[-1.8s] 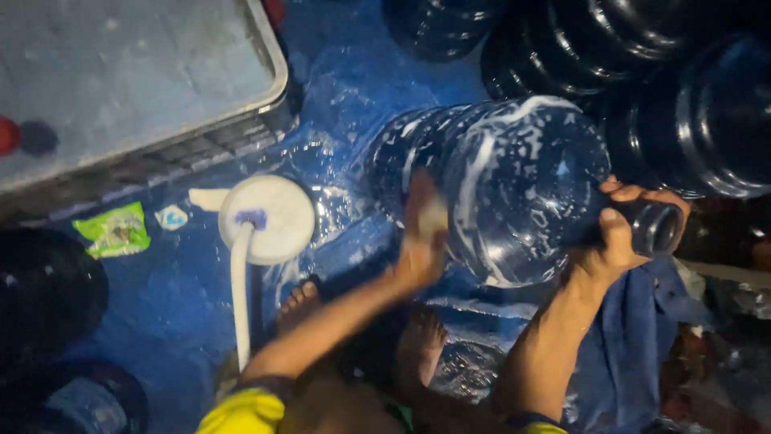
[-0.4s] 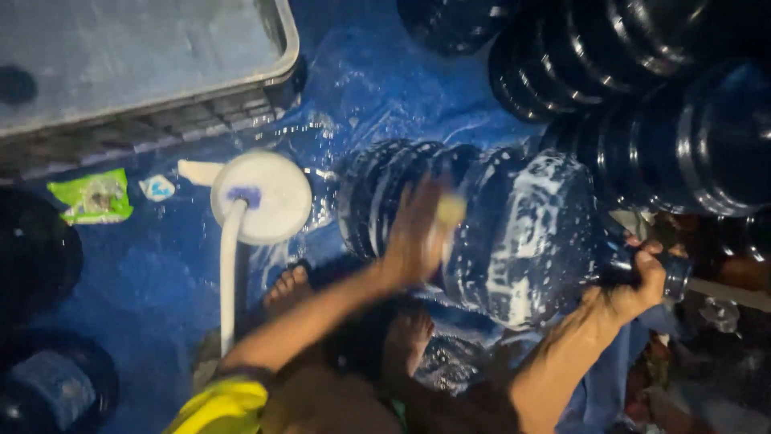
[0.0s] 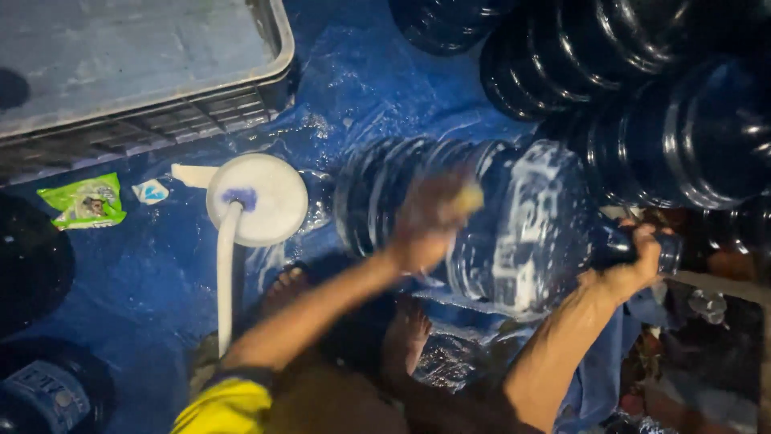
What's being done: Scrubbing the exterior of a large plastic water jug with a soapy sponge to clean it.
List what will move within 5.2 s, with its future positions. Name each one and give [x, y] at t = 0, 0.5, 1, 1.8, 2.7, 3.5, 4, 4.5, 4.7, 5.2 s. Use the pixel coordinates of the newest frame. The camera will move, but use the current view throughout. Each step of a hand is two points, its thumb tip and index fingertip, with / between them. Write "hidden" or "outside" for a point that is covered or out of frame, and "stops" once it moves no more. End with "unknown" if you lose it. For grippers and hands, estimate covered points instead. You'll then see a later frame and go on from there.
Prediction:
yellow sponge: [464, 200] [492, 181] [446, 125] [392, 189] [418, 193] [423, 157] [447, 181] [482, 126] [416, 176] [389, 214]
left hand: [465, 211]/[469, 183] [487, 201]/[492, 175] [447, 129]/[449, 112] [382, 205]/[384, 193] [417, 182]/[423, 174] [418, 165]/[419, 177] [453, 197]/[457, 176] [477, 144]/[490, 127] [414, 176]/[426, 156] [384, 218]/[402, 202]
right hand: [640, 234]/[656, 235] [639, 217]/[641, 219] [634, 236]/[659, 234] [637, 252]/[632, 237] [629, 243]/[640, 240] [643, 234]/[656, 229] [643, 217]/[649, 213] [625, 227]/[654, 222] [630, 237]/[655, 235] [639, 244]/[654, 240]

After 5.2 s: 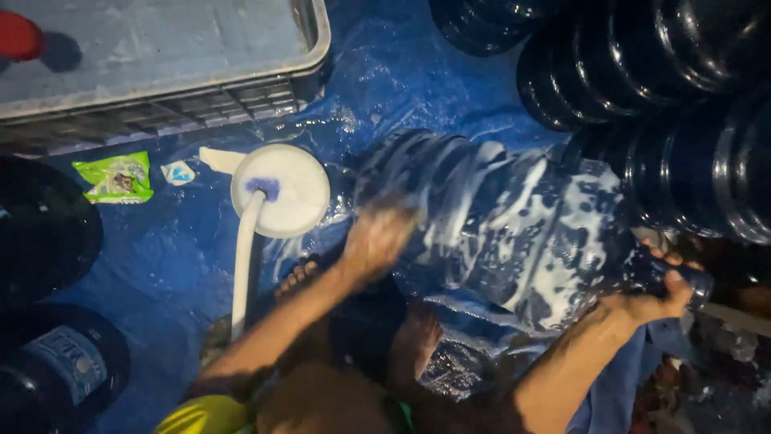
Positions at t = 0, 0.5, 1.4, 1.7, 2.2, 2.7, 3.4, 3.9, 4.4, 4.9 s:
large blue plastic water jug: [506, 229] [511, 227] [503, 228] [485, 243] [488, 247] [499, 219] [508, 208] [505, 201] [527, 189] [569, 210]
yellow sponge: [407, 215] [372, 164] [390, 177] [422, 137] [442, 155] [466, 178] [500, 240] [576, 105] [658, 163] outside
left hand: [402, 218]/[422, 204] [373, 176]/[373, 157] [395, 187]/[400, 166] [418, 140]/[416, 144] [445, 151]/[445, 149] [444, 192]/[454, 167] [469, 254]/[476, 227] [532, 104]/[524, 122] [458, 156]/[472, 138] [482, 134]/[503, 113]
right hand: [672, 271]/[690, 269] [679, 276]/[685, 273] [661, 275]/[674, 273] [652, 285]/[682, 277] [651, 284]/[679, 272] [659, 263]/[671, 262] [673, 252]/[672, 253] [625, 243]/[671, 239] [600, 229]/[662, 217] [613, 244]/[662, 238]

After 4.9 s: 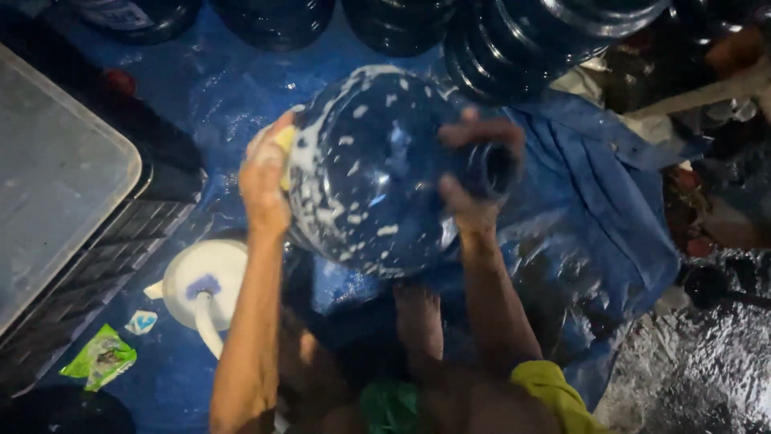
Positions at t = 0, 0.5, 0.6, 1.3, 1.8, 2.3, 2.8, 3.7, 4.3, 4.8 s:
large blue plastic water jug: [385, 171] [390, 193] [402, 184] [380, 156] [323, 167] [336, 157] [389, 175] [397, 183] [410, 192] [401, 190]
yellow sponge: [286, 147] [289, 148] [289, 213] [238, 291] [225, 300] stops
dark rectangular scrubber: hidden hidden hidden hidden hidden [205, 285] [146, 314] [258, 228] [269, 221] [331, 210]
left hand: [273, 161]/[286, 126] [314, 147]/[326, 133] [323, 194]/[333, 167] [234, 271]/[233, 254] [262, 259]/[260, 251] [204, 296]/[184, 276] [144, 304]/[126, 287] [236, 248]/[249, 186] [279, 187]/[285, 192] [348, 225]/[328, 196]
right hand: [442, 173]/[478, 136] [476, 157]/[507, 128] [522, 137]/[540, 116] [482, 115]/[476, 101] [378, 111]/[403, 91] [403, 104]/[427, 80] [515, 134]/[519, 136] [523, 146]/[534, 145] [529, 154]/[541, 149] [524, 152]/[527, 152]

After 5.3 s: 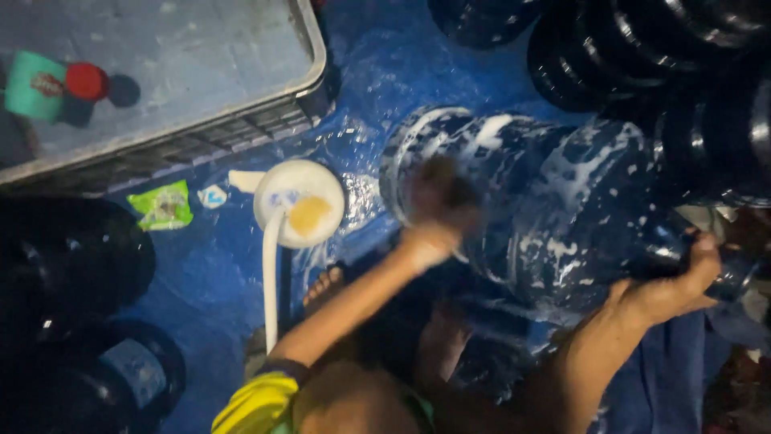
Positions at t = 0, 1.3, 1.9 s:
large blue plastic water jug: [540, 207] [548, 212] [563, 191]
dark rectangular scrubber: [448, 193] [428, 191] [452, 171]
left hand: [452, 224]/[453, 213] [448, 166]/[435, 146] [464, 174]/[446, 127]
right hand: [703, 246]/[717, 243] [709, 250]/[722, 245] [712, 211]/[716, 214]

